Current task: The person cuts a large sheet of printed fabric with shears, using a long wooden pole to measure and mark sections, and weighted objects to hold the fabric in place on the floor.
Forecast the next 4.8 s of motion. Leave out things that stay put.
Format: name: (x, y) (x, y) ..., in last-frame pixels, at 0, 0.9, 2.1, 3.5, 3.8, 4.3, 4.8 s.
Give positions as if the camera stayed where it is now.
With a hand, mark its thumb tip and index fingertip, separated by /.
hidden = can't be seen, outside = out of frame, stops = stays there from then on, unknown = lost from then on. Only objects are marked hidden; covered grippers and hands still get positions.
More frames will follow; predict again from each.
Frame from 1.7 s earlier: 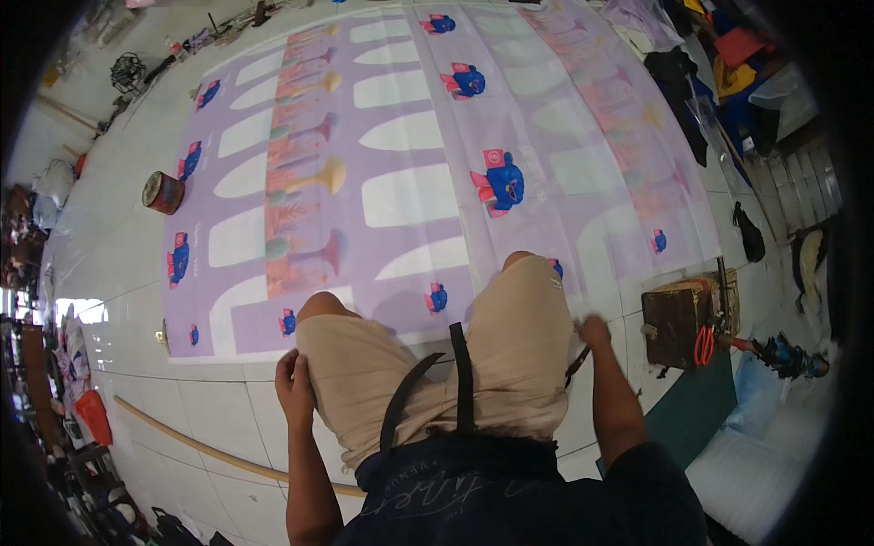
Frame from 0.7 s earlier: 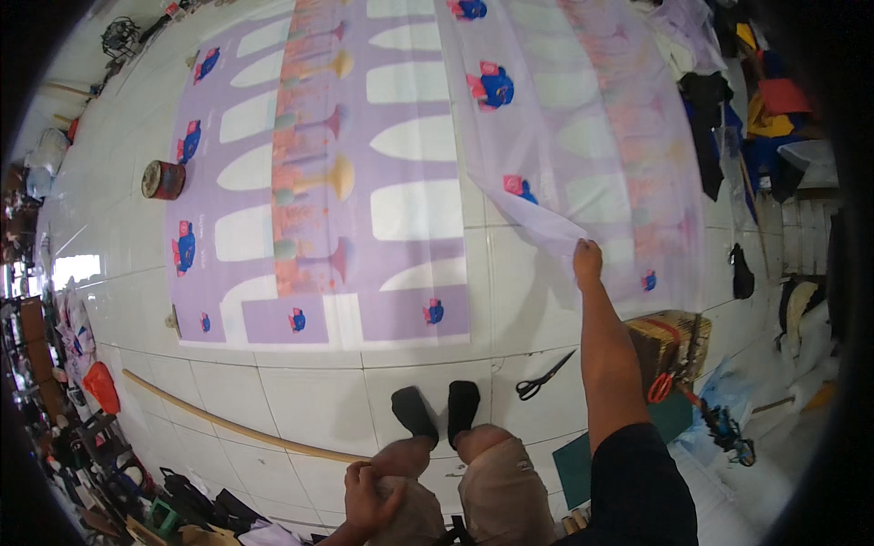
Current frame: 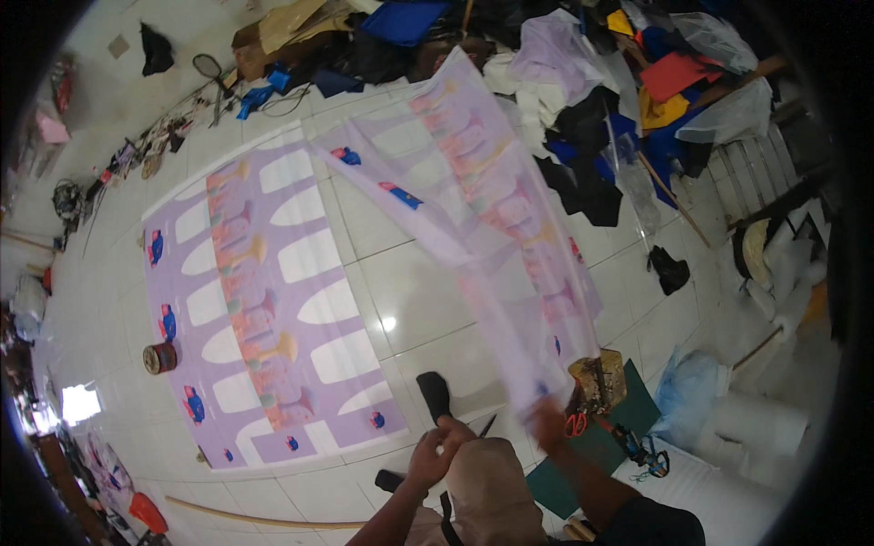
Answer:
lilac printed fabric sheet: (478, 212) (463, 227) (191, 406) (64, 321) (89, 345) (197, 322) (197, 328)
left hand: (462, 445)/(447, 432) outside outside (64, 348)/(89, 373) (45, 290)/(66, 294) (128, 226)/(134, 222) (153, 274)/(154, 273)
right hand: (541, 409)/(535, 405) (362, 68)/(420, 23) (117, 400)/(128, 393) (60, 365)/(59, 364) (59, 425)/(57, 425) (178, 427)/(177, 424) (197, 434)/(198, 437)

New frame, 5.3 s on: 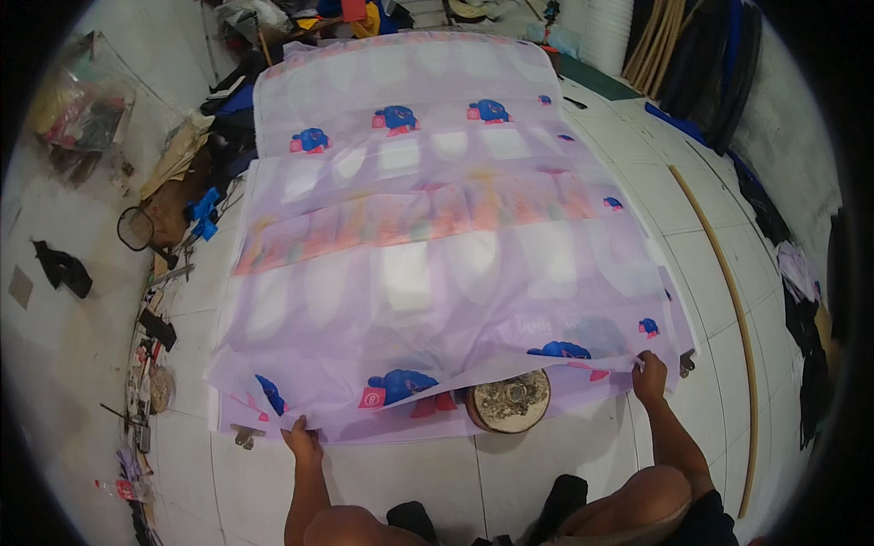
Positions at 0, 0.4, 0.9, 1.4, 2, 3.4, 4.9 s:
lilac printed fabric sheet: (423, 205) (436, 213) (455, 212) (472, 214) (479, 196) (397, 219) (406, 219)
left hand: (303, 418)/(290, 409) (278, 410)/(275, 406) (269, 372)/(270, 368) (241, 389)/(244, 383) (304, 411)/(311, 412) (260, 403)/(272, 396) (230, 407)/(210, 420)
right hand: (638, 369)/(641, 358) (625, 363)/(629, 352) (644, 243)/(640, 231) (689, 264)/(683, 245) (674, 313)/(675, 300) (621, 367)/(626, 328) (523, 393)/(522, 355)

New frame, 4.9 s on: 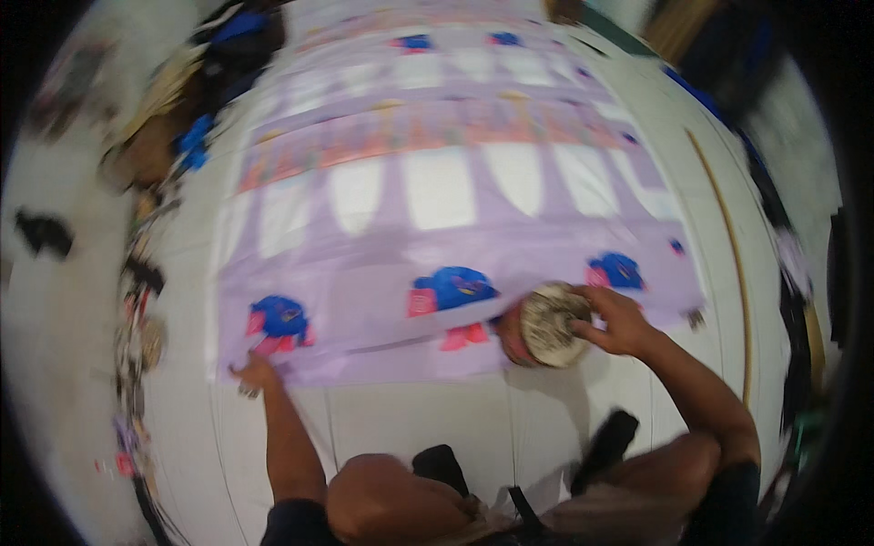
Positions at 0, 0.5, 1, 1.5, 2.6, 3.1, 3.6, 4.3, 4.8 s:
lilac printed fabric sheet: (430, 143) (476, 129) (510, 127) (569, 141) (560, 131) (564, 137) (565, 130) (561, 125) (565, 131)
red tin can weight: (546, 326) (541, 349) (572, 429) (562, 431) stops
left hand: (238, 354)/(218, 372) (355, 339)/(362, 348) (350, 343)/(360, 344) (339, 340)/(346, 355) (335, 349)/(343, 358) (340, 346)/(347, 358) (339, 348)/(349, 357) (337, 352)/(347, 362) (330, 351)/(340, 362)
right hand: (572, 330)/(570, 290) (546, 373)/(554, 352) (579, 448)/(579, 423) (675, 309)/(676, 324) (680, 308)/(681, 295) (677, 312)/(683, 296) (678, 314)/(683, 301) (682, 313)/(683, 301) (690, 312)/(688, 304)

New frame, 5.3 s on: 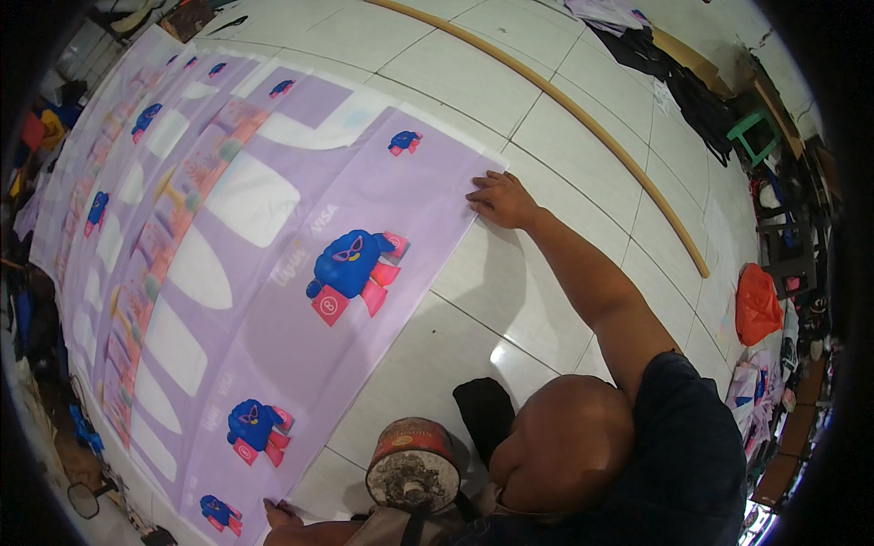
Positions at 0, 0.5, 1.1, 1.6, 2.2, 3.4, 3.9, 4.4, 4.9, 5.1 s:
lilac printed fabric sheet: (184, 205) (179, 213) (192, 302) (195, 199) stops
left hand: (261, 499)/(270, 497) (264, 499)/(273, 499) (270, 497)/(284, 502) (250, 398)/(230, 383) (446, 256)/(434, 219) stops
right hand: (475, 208)/(471, 199) (475, 209)/(475, 195) (484, 198)/(484, 184) (474, 194)/(476, 179) (494, 211)/(505, 217) (507, 211)/(503, 231) (492, 205)/(490, 223) (492, 197)/(490, 216) (488, 197)/(491, 219) (492, 189)/(498, 212)

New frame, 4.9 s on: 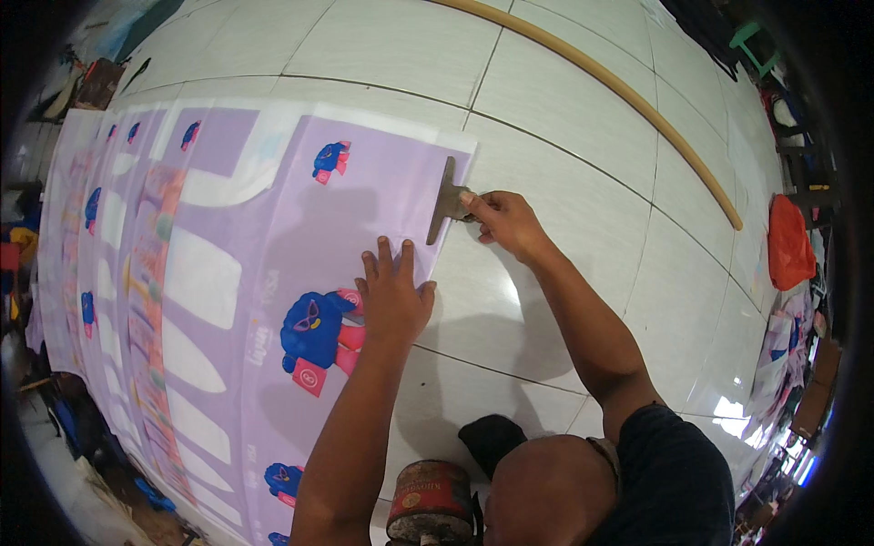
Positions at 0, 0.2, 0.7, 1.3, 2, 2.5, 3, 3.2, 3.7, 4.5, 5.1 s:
lilac printed fabric sheet: (161, 259) (161, 259) (161, 259) (161, 259) (161, 259) (161, 259) (161, 259) (161, 259) (161, 259) (161, 259) outside
red tin can weight: (432, 504) (432, 504) (432, 504) (432, 504) (432, 504) (432, 507) (410, 500) (339, 488) (309, 474) stops
left hand: (429, 287)/(404, 244) (423, 288)/(397, 245) (271, 509)/(253, 497) (332, 517)/(308, 515) (339, 514)/(320, 508) (341, 514)/(322, 508) (341, 511)/(322, 506) (342, 507)/(322, 502) (341, 513)/(323, 506) outside (323, 541)/(314, 537)
right hand: (461, 197)/(473, 215) (462, 188)/(480, 207) (373, 389)/(364, 366) (396, 456)/(383, 451) (361, 417)/(346, 407) (444, 536)/(416, 523) (410, 525)/(399, 520) (340, 516)/(329, 503) (303, 502)/(285, 479) (292, 508)/(284, 488) (354, 530)/(352, 524)

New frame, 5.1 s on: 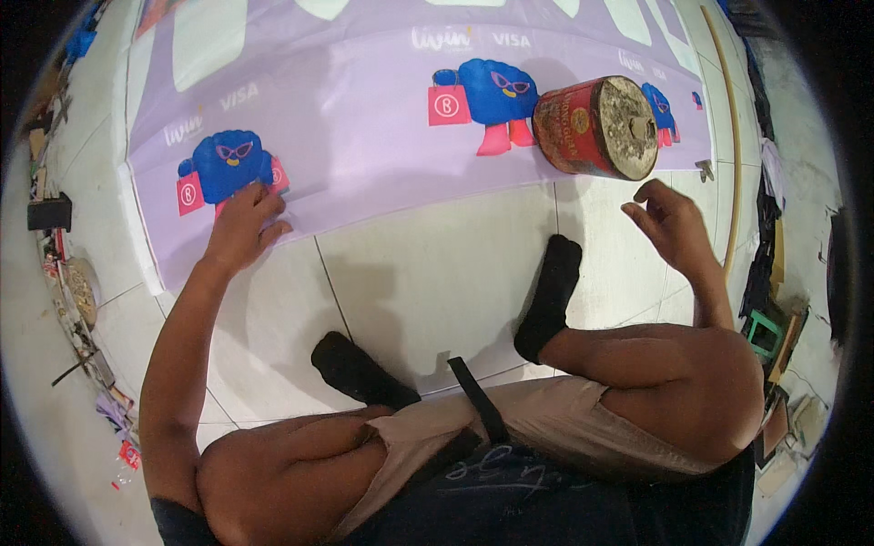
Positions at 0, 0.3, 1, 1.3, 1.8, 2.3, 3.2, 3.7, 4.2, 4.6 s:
lilac printed fabric sheet: (396, 61) (375, 80) (321, 88) (268, 94) (268, 94) (199, 47) (211, 46) (213, 57) (226, 80) (227, 87)
wide metal bulldog clip: (206, 281) (206, 281) (206, 281) (206, 281) (206, 281) (206, 281) (207, 281) (209, 280) (239, 307) (220, 274)
left hand: (284, 229)/(276, 210) (284, 215)/(276, 206) (282, 230)/(268, 201) (254, 225)/(239, 201) (160, 265)/(149, 263) (170, 263)/(151, 261) (167, 270)/(182, 266) (174, 269)/(176, 270) stops
right hand: (629, 212)/(645, 205) (589, 228)/(600, 218) (367, 169)/(360, 135) (369, 173)/(365, 134) (380, 170)/(372, 131) (320, 216)/(336, 203) (211, 277)/(218, 279) (211, 274)/(222, 286) (256, 314)/(268, 322) (234, 284)/(243, 294)

